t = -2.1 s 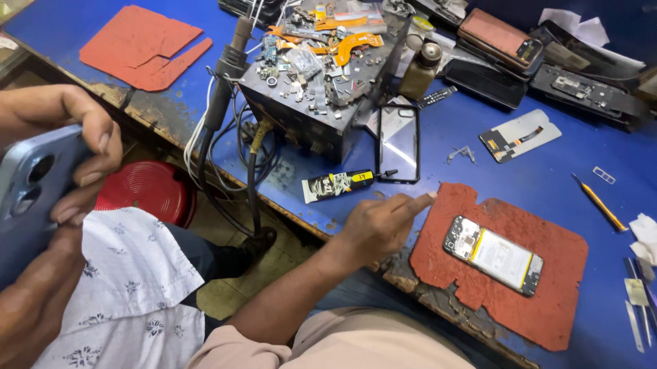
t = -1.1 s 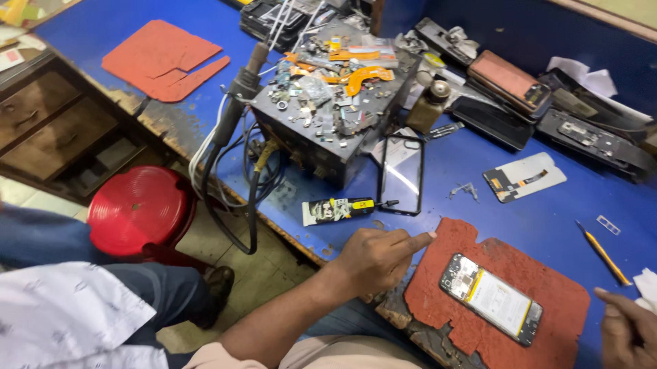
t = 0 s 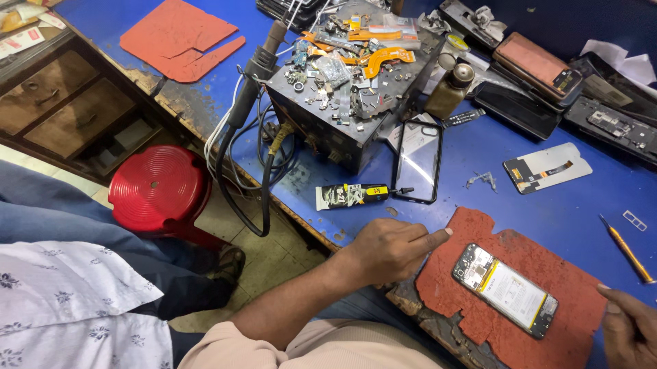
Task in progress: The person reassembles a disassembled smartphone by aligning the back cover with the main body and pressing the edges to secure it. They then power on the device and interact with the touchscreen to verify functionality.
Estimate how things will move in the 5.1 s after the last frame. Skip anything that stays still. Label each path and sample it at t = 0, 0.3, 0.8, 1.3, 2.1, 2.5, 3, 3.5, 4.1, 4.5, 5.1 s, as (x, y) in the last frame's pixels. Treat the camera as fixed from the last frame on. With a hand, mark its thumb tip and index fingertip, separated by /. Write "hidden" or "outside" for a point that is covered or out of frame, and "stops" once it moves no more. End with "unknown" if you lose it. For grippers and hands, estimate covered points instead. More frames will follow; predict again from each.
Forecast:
left hand: (426, 247)/(447, 233) (426, 247)/(447, 233) (425, 244)/(447, 231) (359, 55)/(354, 54) (358, 52)/(356, 53) (325, 4)/(323, 13) (322, 18)/(321, 18) (300, 14)/(292, 10) (313, 15)/(303, 12) (318, 30)/(312, 27) (323, 34)/(318, 32)
right hand: (612, 303)/(607, 290) (613, 301)/(606, 289) (617, 301)/(609, 288) (609, 293)/(607, 282) (606, 284)/(603, 273) (609, 284)/(604, 274) (606, 280)/(600, 272) (607, 272)/(601, 265) (604, 259)/(601, 248) (600, 257)/(596, 248) (600, 272)/(595, 263)

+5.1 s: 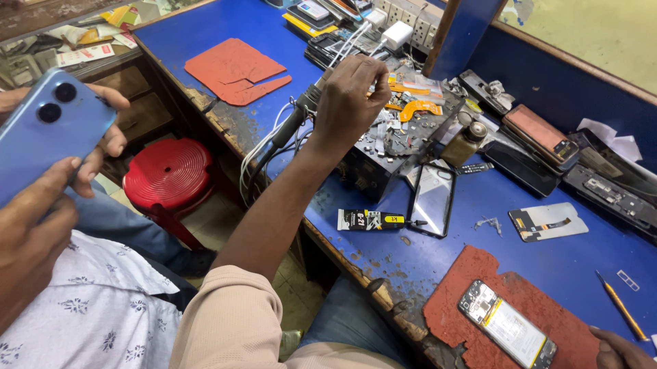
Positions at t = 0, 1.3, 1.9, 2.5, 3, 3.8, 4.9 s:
left hand: (383, 74)/(380, 72) (517, 314)/(540, 303) (537, 340)/(547, 342) (515, 330)/(511, 341) (459, 225)/(510, 264) (528, 352)/outside outside
right hand: (601, 329)/(595, 320) (607, 339)/(604, 330) (611, 362)/(605, 348) (615, 365)/(612, 353) (610, 356)/(602, 342) (601, 356)/(595, 345) (595, 357)/(590, 341)

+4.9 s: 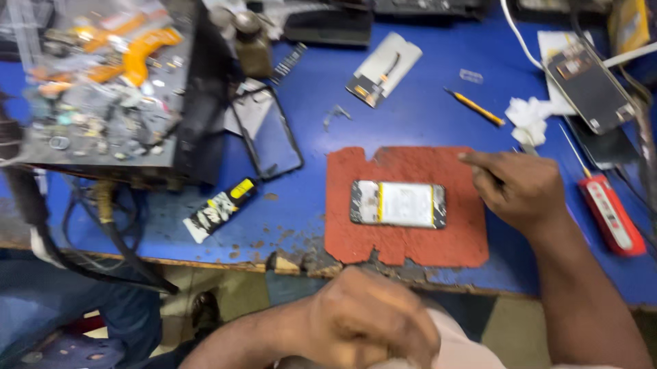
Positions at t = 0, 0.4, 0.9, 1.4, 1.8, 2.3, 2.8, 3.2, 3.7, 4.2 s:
gold phone back cover with black inner lining: (590, 84) (590, 84) (590, 84) (590, 84) (590, 84) (590, 84) (590, 84) (590, 84) (555, 94) (518, 105)
left hand: (406, 333)/(394, 326) outside (390, 276)/(401, 267) (357, 134)/(338, 138) (357, 176)/(357, 167) (353, 187)/(355, 177) (353, 190)/(350, 168) (367, 165)/(359, 146) (366, 144)/(365, 128) (370, 144)/(371, 124)
right hand: (478, 167)/(468, 157) (479, 165)/(469, 158) (480, 170)/(469, 163) (472, 167)/(459, 163) (424, 207)/(419, 193) (409, 234)/(397, 209) (406, 234)/(395, 219) (500, 175)/(503, 164) (584, 128)/(602, 125) (527, 137)/(555, 94)

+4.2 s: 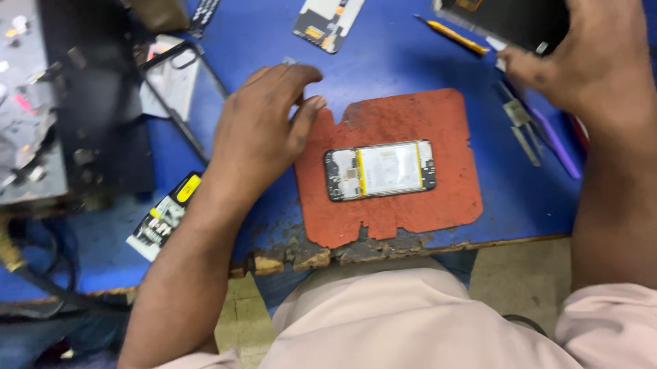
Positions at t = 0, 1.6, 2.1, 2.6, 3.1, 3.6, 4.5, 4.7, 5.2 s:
gold phone back cover with black inner lining: (505, 17) (322, 88) (306, 90) (299, 88) (309, 89) (314, 90) (338, 95) stops
left hand: (322, 103)/(317, 75) (324, 118)/(304, 40) (342, 137)/(306, 49) (355, 148)/(310, 55) (361, 157)/(320, 57) (362, 158)/(320, 59) (333, 112)/(311, 59) (341, 122)/(313, 60) (352, 135)/(318, 64)
right hand: (511, 58)/outside outside/(444, 4) (366, 68)/(385, 54) (366, 64)/(394, 51) (369, 63)/(397, 50) (367, 67)/(372, 63) (373, 77)/(368, 74) (370, 80)/(368, 75) (369, 84)/(372, 78)

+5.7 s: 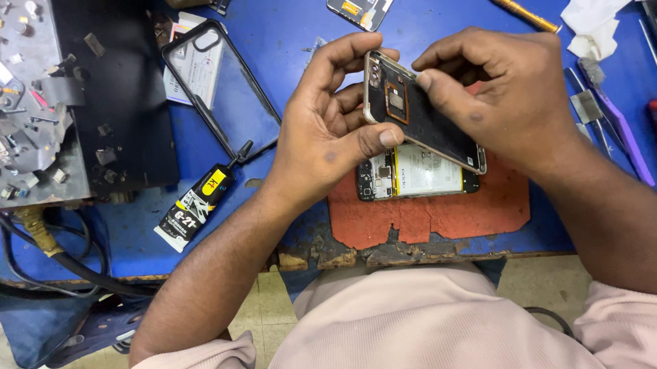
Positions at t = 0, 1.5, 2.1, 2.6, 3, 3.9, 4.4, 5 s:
gold phone back cover with black inner lining: (423, 113) (430, 110) (425, 105) (423, 108) (432, 109) (426, 106) (425, 106) (437, 108)
left hand: (399, 139)/(370, 48) (393, 148)/(379, 40) (400, 155)/(382, 35) (410, 170)/(388, 42) (416, 181)/(392, 59) (406, 162)/(382, 41) (414, 166)/(387, 43) (425, 176)/(400, 53)
right hand: (430, 78)/(425, 61) (449, 65)/(447, 53) (442, 63)/(455, 61) (441, 62)/(459, 66) (437, 62)/(450, 46) (439, 69)/(457, 60) (439, 69)/(450, 57) (439, 68)/(446, 47)

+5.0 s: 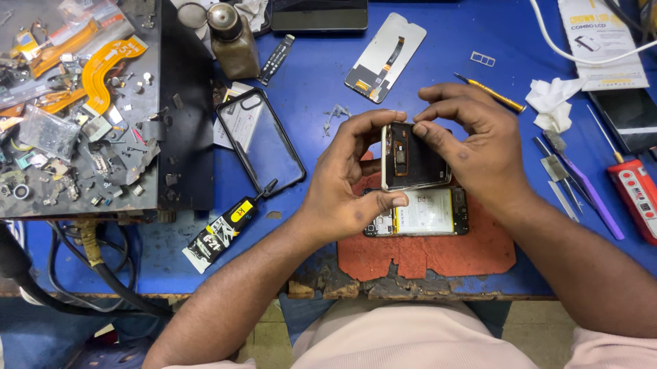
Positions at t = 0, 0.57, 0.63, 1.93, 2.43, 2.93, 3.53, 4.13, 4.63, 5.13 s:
gold phone back cover with black inner lining: (417, 157) (419, 158) (418, 159) (404, 170) (398, 172) (407, 169) (406, 153) (406, 132) (413, 121) (416, 125)
left hand: (410, 203)/(389, 119) (397, 192)/(389, 113) (394, 189)/(388, 113) (388, 159)/(380, 148) (389, 157)/(375, 153) (393, 167)/(378, 152) (384, 155)/(370, 133) (390, 159)/(356, 90) (342, 138)/(347, 135) (388, 154)/(394, 146)
right hand: (417, 132)/(421, 118) (427, 131)/(428, 122) (426, 130)/(430, 123) (397, 154)/(426, 150) (397, 162)/(421, 162) (439, 161)/(411, 160) (424, 165)/(407, 142) (427, 157)/(415, 130) (432, 151)/(422, 121) (436, 153)/(427, 123)

